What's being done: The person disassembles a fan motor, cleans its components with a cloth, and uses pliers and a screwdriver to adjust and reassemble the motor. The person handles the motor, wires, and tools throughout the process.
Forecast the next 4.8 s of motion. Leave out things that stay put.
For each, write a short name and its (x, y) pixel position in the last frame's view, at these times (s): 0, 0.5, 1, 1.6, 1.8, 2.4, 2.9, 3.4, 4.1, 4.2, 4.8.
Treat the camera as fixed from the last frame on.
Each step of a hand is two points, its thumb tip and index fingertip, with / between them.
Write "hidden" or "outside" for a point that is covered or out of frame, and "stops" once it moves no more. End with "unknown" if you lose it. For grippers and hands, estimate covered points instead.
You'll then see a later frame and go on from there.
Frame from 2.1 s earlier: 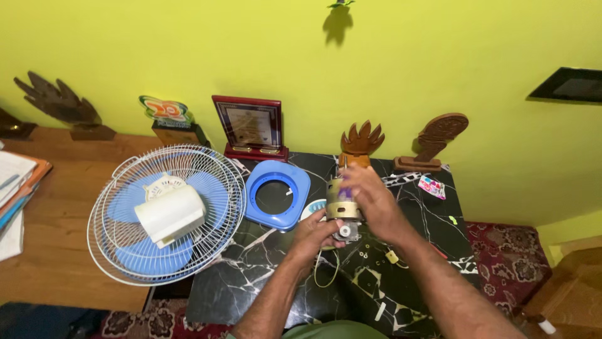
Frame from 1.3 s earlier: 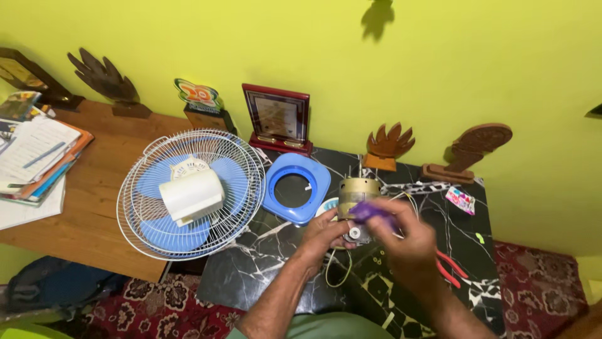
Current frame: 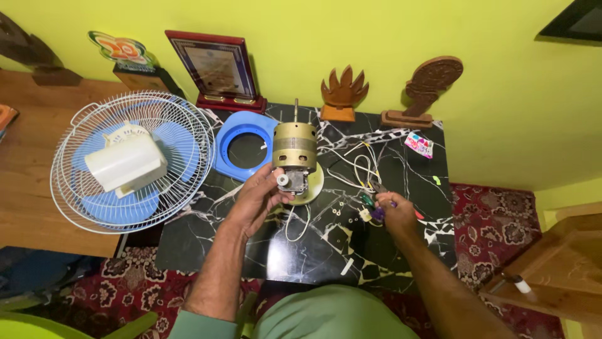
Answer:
purple cloth: (379, 213) (364, 212) (312, 158) (328, 205) (308, 211) (334, 219) (326, 209) (316, 223) (296, 223) (295, 223) (286, 222)
left hand: (279, 171)/(289, 163) (253, 175)/(264, 176) (269, 144)/(275, 138) (246, 182)/(258, 189) (294, 215)/(308, 221) (328, 206)/(337, 212) (332, 202)/(329, 214) (322, 216)/(324, 212) (301, 211)/(303, 214) (300, 211)/(304, 215) (286, 204)/(294, 206)
right hand: (381, 199)/(376, 198) (370, 191)/(363, 193) (306, 157)/(306, 149) (343, 194)/(334, 185) (312, 214)/(309, 195) (338, 223)/(339, 227) (383, 216)/(381, 214) (368, 217)/(368, 215) (322, 217)/(320, 210) (322, 214)/(322, 212) (338, 207)/(335, 204)

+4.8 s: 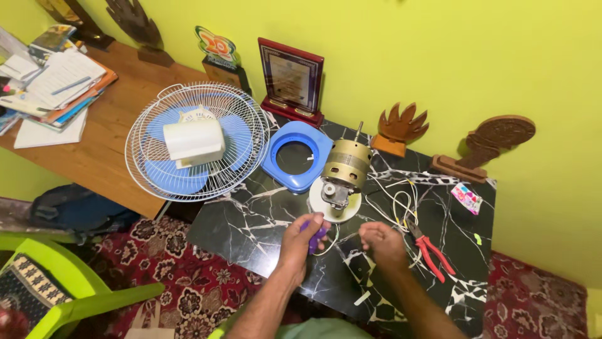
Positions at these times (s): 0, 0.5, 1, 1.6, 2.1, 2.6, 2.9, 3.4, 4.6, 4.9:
brass-coloured fan motor: (345, 169) (345, 169) (345, 169) (345, 169) (345, 169) (345, 169) (338, 167) (338, 169) (333, 167) (332, 166)
purple cloth: (315, 234) (290, 195) (280, 160) (285, 170) (275, 177) (279, 178) (275, 171) (279, 172) stops
small metal screw: hidden (346, 181) (299, 156) (308, 171) (314, 174) hidden hidden hidden hidden hidden
left hand: (319, 216)/(326, 221) (310, 199)/(297, 176) (297, 158)/(300, 148) (300, 174)/(305, 149) (292, 178)/(301, 170) (294, 177)/(300, 172) (293, 172)/(298, 166) (296, 174)/(300, 169) (299, 176)/(296, 173) (297, 176)/(296, 173)
right hand: (365, 234)/(362, 230) (351, 185)/(350, 178) (306, 157)/(305, 156) (315, 172)/(314, 175) (322, 177)/(324, 174) (295, 202)/(315, 183) (304, 197)/(316, 181) (305, 195)/(314, 181) (301, 194)/(309, 179) (301, 197)/(309, 179)

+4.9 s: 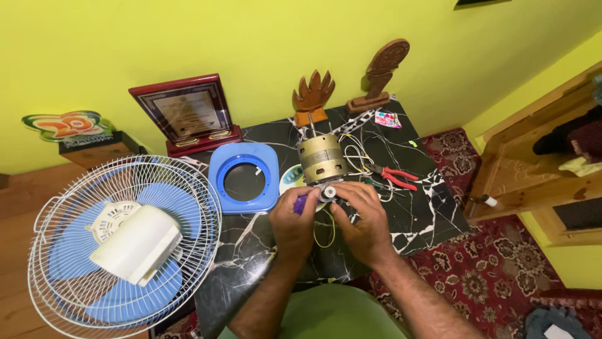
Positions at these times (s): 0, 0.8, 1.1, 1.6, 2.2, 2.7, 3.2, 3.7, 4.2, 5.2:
brass-coloured fan motor: (323, 163) (337, 162) (339, 161) (326, 171) (301, 175) (302, 171) (303, 170) (304, 170) (305, 165) (305, 164)
purple cloth: (300, 203) (307, 213) (311, 216) (319, 209) (310, 206) (308, 205) (308, 205) (297, 205) (302, 191) (307, 181)
green-handled screwdriver: hidden (371, 181) (367, 179) (409, 130) (331, 171) (331, 174) (329, 178) hidden hidden hidden
left hand: (316, 193)/(311, 191) (313, 195)/(314, 192) (318, 197)/(317, 193) (343, 207)/(320, 192) (338, 207)/(302, 169) (337, 206)/(300, 170) (336, 205)/(300, 169) (317, 201)/(308, 176) (319, 190)/(322, 179) (329, 186)/(331, 178)
right hand: (334, 208)/(332, 189) (379, 186)/(375, 177) (376, 181)/(372, 174) (424, 119)/(428, 95) (345, 166)/(336, 161) (344, 169)/(338, 161) (336, 183)/(337, 170) (333, 177)/(340, 162) (354, 174)/(320, 155) (358, 171)/(346, 156)

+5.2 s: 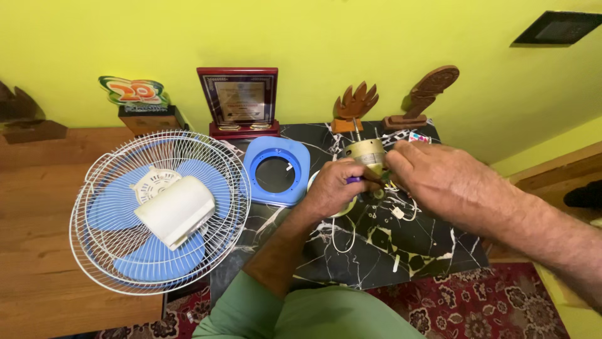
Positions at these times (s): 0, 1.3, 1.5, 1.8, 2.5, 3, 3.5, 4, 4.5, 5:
purple cloth: (354, 180) (345, 212) (349, 214) (352, 214) (348, 210) (340, 208) (337, 200) (337, 199) (349, 194) (392, 217)
left hand: (374, 188)/(378, 181) (377, 205)/(346, 171) (379, 204)/(355, 172) (378, 202)/(353, 179) (367, 198)/(347, 178) (367, 196)/(352, 176) (392, 210)/(341, 168) stops
right hand: (411, 178)/(401, 162) (386, 185)/(395, 164) (385, 179)/(394, 160) (414, 186)/(402, 165) (414, 184)/(396, 166) (406, 181)/(373, 155) (419, 181)/(393, 168) (411, 186)/(417, 180) (405, 189)/(400, 171) (400, 194)/(388, 165)

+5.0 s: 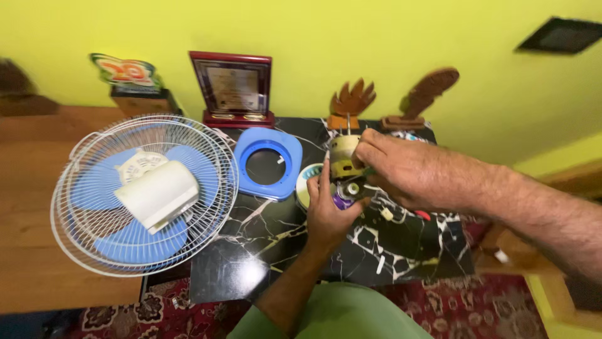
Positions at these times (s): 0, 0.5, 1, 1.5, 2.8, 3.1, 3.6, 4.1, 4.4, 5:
brass-coloured fan motor: (346, 161) (346, 165) (347, 170) (355, 171) (360, 166) (364, 160) (363, 151) (358, 149) (354, 145) (359, 145)
purple cloth: (341, 201) (348, 209) (353, 211) (359, 214) (308, 168) stops
green-handled screwdriver: (366, 171) (372, 176) (379, 181) (385, 187) (377, 145) (381, 135) (366, 116) (434, 169) (420, 165) (416, 153)
left hand: (368, 202)/(323, 159) (376, 203)/(324, 161) (375, 201)/(324, 163) (378, 200)/(330, 172) (353, 149)/(357, 156) (365, 144)/(347, 148) (360, 142)/(332, 148) (358, 141)/(330, 145) (349, 150)/(324, 147) (366, 177)/(369, 131)
right hand: (372, 187)/(361, 157) (374, 193)/(364, 176) (362, 192)/(377, 172) (389, 189)/(389, 172) (388, 158)/(381, 144) (393, 147)/(384, 134) (381, 121)/(371, 112) (454, 169)/(452, 161) (431, 164)/(435, 156) (421, 150)/(429, 145)

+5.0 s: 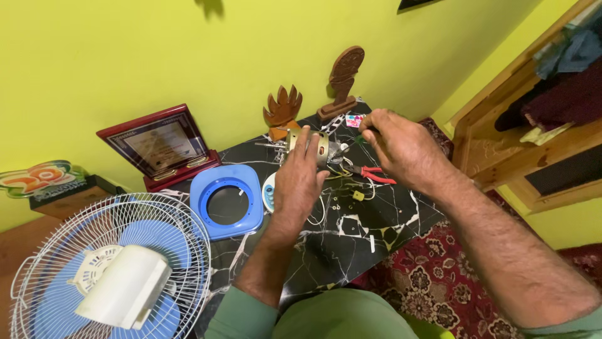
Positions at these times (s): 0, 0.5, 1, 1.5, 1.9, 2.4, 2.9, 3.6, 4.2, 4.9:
green-handled screwdriver: (359, 139) (358, 140) (357, 137) (349, 142) (344, 146) (352, 143) hidden hidden hidden hidden
left hand: (329, 174)/(313, 131) (328, 171)/(311, 129) (321, 173)/(310, 130) (298, 172)/(305, 125) (301, 164)/(305, 123) (300, 168)/(306, 127) (298, 169)/(306, 126) stops
right hand: (363, 135)/(367, 128) (361, 136)/(365, 130) (361, 132)/(364, 126) (378, 141)/(351, 127) (370, 148)/(377, 133) (360, 144)/(355, 133) (357, 152)/(365, 138) (363, 143)/(356, 127) (378, 139)/(359, 130) (354, 136)/(361, 124)

